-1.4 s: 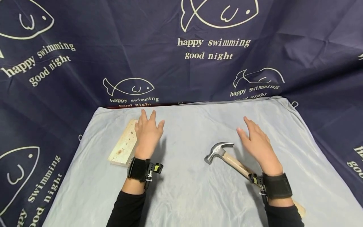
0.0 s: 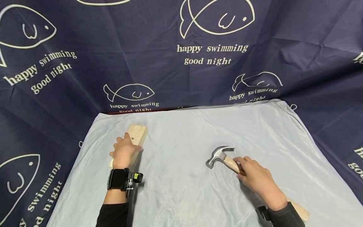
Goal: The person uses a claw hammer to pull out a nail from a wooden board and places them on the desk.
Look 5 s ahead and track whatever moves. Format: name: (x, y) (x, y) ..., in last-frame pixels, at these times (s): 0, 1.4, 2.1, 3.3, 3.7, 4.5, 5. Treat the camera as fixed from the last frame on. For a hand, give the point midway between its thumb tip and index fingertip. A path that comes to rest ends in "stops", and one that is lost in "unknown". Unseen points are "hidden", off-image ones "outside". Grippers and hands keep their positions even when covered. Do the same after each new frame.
claw hammer with wooden handle: (254, 181) (257, 179) (259, 171) (254, 159) (249, 155) (246, 144) (243, 140)
pale wooden board: (129, 147) (154, 147) (175, 150) (191, 148) stops
left hand: (131, 143) (159, 141) (179, 142) (194, 143) (193, 135) (204, 141) (199, 138)
right hand: (234, 171) (235, 170) (238, 160) (235, 146) (230, 144) (219, 143) (217, 142)

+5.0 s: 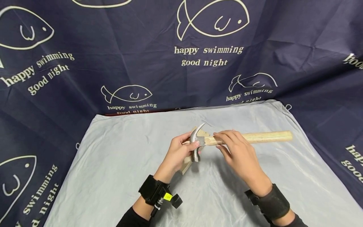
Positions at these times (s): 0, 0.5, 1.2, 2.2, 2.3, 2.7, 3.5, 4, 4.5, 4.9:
claw hammer with wooden handle: (239, 139) (228, 131) (229, 132) (235, 118) (236, 115) (224, 102) (205, 107) (192, 112) (179, 113) (176, 111)
left hand: (197, 138) (187, 135) (185, 135) (187, 134) (185, 136) (179, 147) (177, 152) stops
right hand: (215, 141) (218, 151) (237, 130) (235, 111) (235, 108) (219, 102) (201, 106) (189, 112) (175, 114) (171, 112)

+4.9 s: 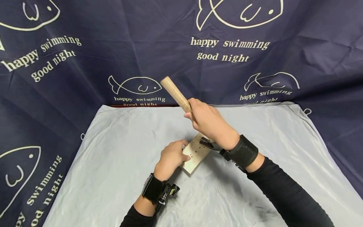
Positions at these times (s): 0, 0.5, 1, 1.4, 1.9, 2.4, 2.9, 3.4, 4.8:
claw hammer with wooden handle: (191, 111) (186, 111) (185, 112) (185, 111) (189, 111) (196, 110) (204, 113) (218, 113) (242, 109)
right hand: (185, 111) (181, 111) (180, 112) (181, 112) (184, 111) (190, 110) (198, 111) (212, 110) (238, 106)

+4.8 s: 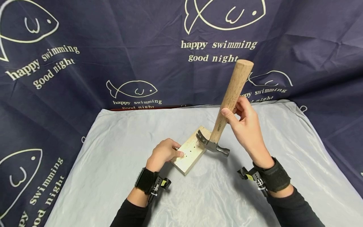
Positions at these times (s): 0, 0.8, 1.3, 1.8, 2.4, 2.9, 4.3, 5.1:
small metal nail: (199, 146) (193, 141) (192, 139) (190, 136) (182, 132) (171, 132) (168, 145) (168, 148)
left hand: (181, 152) (195, 142) (195, 142) (194, 138) (183, 134) (171, 134) (168, 148) (168, 150)
right hand: (224, 104) (228, 103) (228, 104) (227, 104) (227, 106) (226, 108) (225, 109) (226, 112)

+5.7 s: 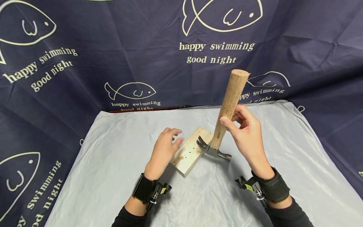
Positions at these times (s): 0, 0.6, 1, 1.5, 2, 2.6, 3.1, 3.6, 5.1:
claw hammer with wooden handle: (226, 115) (219, 116) (215, 116) (213, 117) (211, 117) (203, 116) (189, 113) (174, 114) (157, 140)
left hand: (181, 136) (209, 135) (211, 139) (210, 139) (208, 139) (202, 137) (190, 133) (177, 131) (156, 145)
right hand: (222, 114) (216, 115) (212, 116) (211, 116) (208, 117) (209, 121) (218, 126) (224, 125) (227, 123)

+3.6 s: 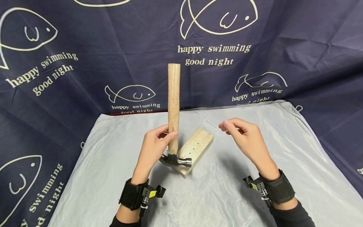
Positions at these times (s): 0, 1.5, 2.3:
claw hammer with wooden handle: (174, 115) (157, 141) (156, 145)
left hand: (176, 132) (156, 147) (155, 150)

